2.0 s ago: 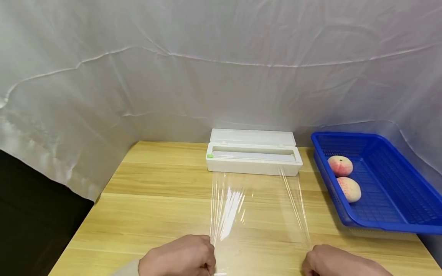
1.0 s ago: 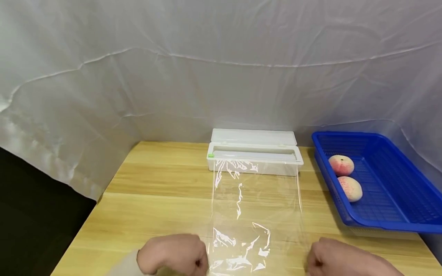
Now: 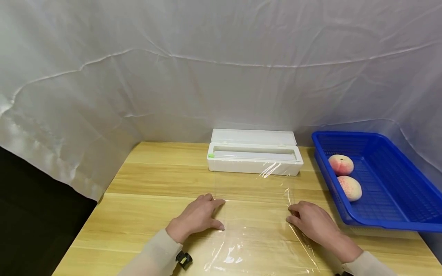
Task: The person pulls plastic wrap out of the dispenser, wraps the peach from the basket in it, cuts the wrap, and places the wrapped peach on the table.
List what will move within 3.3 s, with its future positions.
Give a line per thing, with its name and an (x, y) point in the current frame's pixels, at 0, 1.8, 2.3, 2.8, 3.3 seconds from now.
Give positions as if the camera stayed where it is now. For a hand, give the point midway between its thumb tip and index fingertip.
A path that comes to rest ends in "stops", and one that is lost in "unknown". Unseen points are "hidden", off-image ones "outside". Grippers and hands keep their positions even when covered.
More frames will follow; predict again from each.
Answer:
pink and yellow peach: (349, 188) (349, 187) (350, 180) (351, 174) hidden
right hand: (289, 215) (348, 185) unknown

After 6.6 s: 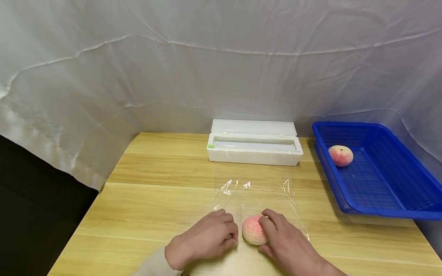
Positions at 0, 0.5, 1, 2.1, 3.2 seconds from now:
clear plastic wrap sheet: (256, 203) (255, 195) (254, 189) (253, 181) hidden
pink and yellow peach: (256, 230) (254, 219) (253, 212) (255, 204) hidden
left hand: (236, 243) (235, 222) (235, 203) (253, 208) unknown
right hand: (259, 234) (257, 216) (253, 205) (257, 195) unknown

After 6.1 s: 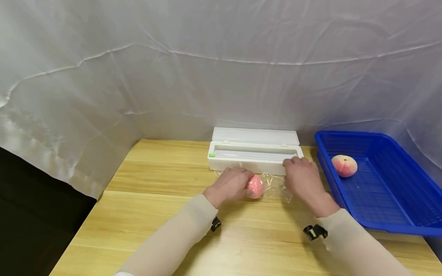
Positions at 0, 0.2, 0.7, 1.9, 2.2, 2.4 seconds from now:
clear plastic wrap sheet: hidden (258, 180) (254, 178) (242, 176) stops

